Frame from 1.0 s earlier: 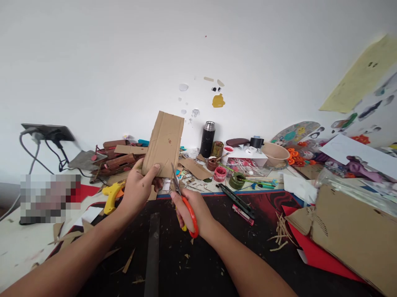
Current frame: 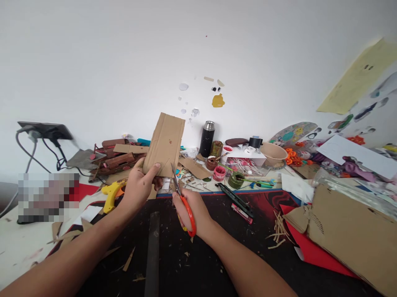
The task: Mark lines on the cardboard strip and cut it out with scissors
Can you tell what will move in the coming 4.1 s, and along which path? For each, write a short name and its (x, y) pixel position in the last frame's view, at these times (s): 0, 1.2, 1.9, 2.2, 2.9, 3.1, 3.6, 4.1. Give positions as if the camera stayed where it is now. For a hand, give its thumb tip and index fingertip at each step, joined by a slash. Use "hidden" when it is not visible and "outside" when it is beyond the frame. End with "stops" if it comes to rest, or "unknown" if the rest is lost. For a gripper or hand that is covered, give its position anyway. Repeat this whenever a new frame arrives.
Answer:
left hand: (163, 162)/(156, 164) (165, 163)/(159, 164) (172, 166)/(162, 162) (172, 167)/(160, 162) (172, 169)/(161, 162) (172, 169)/(162, 163) (176, 172)/(164, 165) (175, 173)/(164, 169)
right hand: (167, 195)/(177, 205) (167, 192)/(174, 203) (170, 193)/(177, 204) (167, 193)/(175, 204) (165, 195)/(169, 197) (169, 189)/(170, 197) (169, 189)/(175, 201) (169, 189)/(175, 203)

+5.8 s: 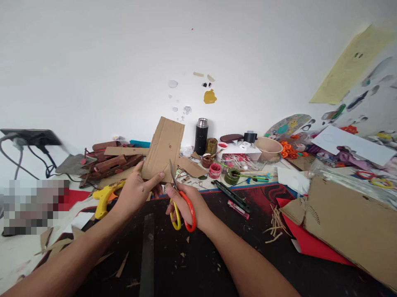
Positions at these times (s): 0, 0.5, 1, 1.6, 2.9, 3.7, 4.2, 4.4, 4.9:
left hand: (169, 172)/(156, 168) (169, 172)/(158, 169) (170, 174)/(158, 169) (170, 173)/(157, 169) (173, 177)/(159, 169) (173, 175)/(161, 172) (173, 175)/(161, 171) (167, 170)/(163, 168) (162, 167)/(159, 163)
right hand: (162, 186)/(167, 197) (163, 187)/(170, 201) (163, 189)/(171, 203) (162, 190)/(171, 202) (166, 191)/(171, 202) (163, 193)/(170, 203) (164, 188)/(170, 199) (163, 188)/(173, 201) (159, 196)/(168, 203)

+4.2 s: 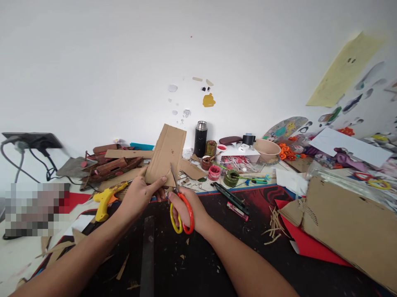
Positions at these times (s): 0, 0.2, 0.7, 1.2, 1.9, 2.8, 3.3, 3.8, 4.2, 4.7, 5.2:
brown rectangular cardboard piece: (167, 155) (166, 152) (159, 154) (133, 141) (153, 159) (146, 161) (149, 164) stops
scissors with orange and yellow handles: (179, 199) (179, 198) (175, 201) (176, 200) (189, 188) stops
left hand: (173, 177)/(161, 174) (167, 172)/(163, 171) (162, 169)/(160, 166) (139, 156)/(136, 153) (170, 177)/(169, 168) (159, 168)/(155, 163) (162, 170)/(159, 166) stops
right hand: (164, 191)/(170, 202) (163, 191)/(173, 203) (160, 198)/(168, 205) (159, 197)/(167, 201) (177, 176)/(181, 186) (178, 178)/(183, 186) (179, 177)/(183, 187) stops

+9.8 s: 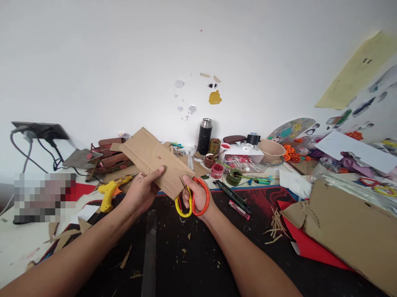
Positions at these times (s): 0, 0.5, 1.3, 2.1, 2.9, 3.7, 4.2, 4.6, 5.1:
brown rectangular cardboard piece: (157, 163) (157, 163) (158, 164) (151, 159) (150, 160) (154, 161) (154, 161) (158, 163) (150, 158)
scissors with orange and yellow handles: (192, 184) (192, 184) (191, 185) (190, 184) (192, 183) (191, 184) (188, 186) (189, 187) (184, 191)
left hand: (166, 167)/(162, 161) (166, 167)/(161, 160) (166, 168)/(163, 162) (155, 160)/(153, 155) (158, 160)/(154, 156) (161, 164)/(159, 159) (156, 161)/(157, 158) (164, 165)/(163, 163) (154, 157)/(155, 154)
right hand: (181, 175)/(183, 184) (181, 175)/(183, 184) (180, 175)/(182, 186) (180, 177)/(184, 187) (184, 169)/(186, 188) (181, 172)/(185, 187) (179, 175)/(181, 186) (178, 176)/(182, 186) (172, 182)/(176, 189)

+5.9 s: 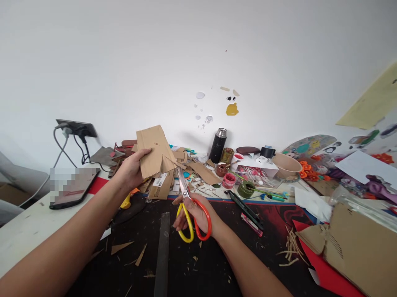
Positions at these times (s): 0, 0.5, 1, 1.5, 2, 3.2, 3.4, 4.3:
brown rectangular cardboard piece: (156, 151) (152, 149) (155, 155) (153, 155) (154, 154) (163, 159) (165, 160) hidden
scissors with orange and yellow handles: (189, 205) (189, 205) (187, 209) (184, 211) (183, 212) (187, 211) stops
left hand: (153, 150)/(156, 149) (152, 148)/(150, 145) (155, 153)/(155, 152) (155, 153)/(155, 151) (157, 152)/(155, 152) (168, 162)/(166, 160) (170, 163)/(167, 159) unknown
right hand: (185, 196)/(173, 205) (180, 199)/(175, 205) (173, 205)/(174, 209) (169, 214)/(171, 212) (167, 214)/(170, 212) (168, 209)/(172, 213) (169, 207)/(174, 213) (170, 206)/(176, 212)

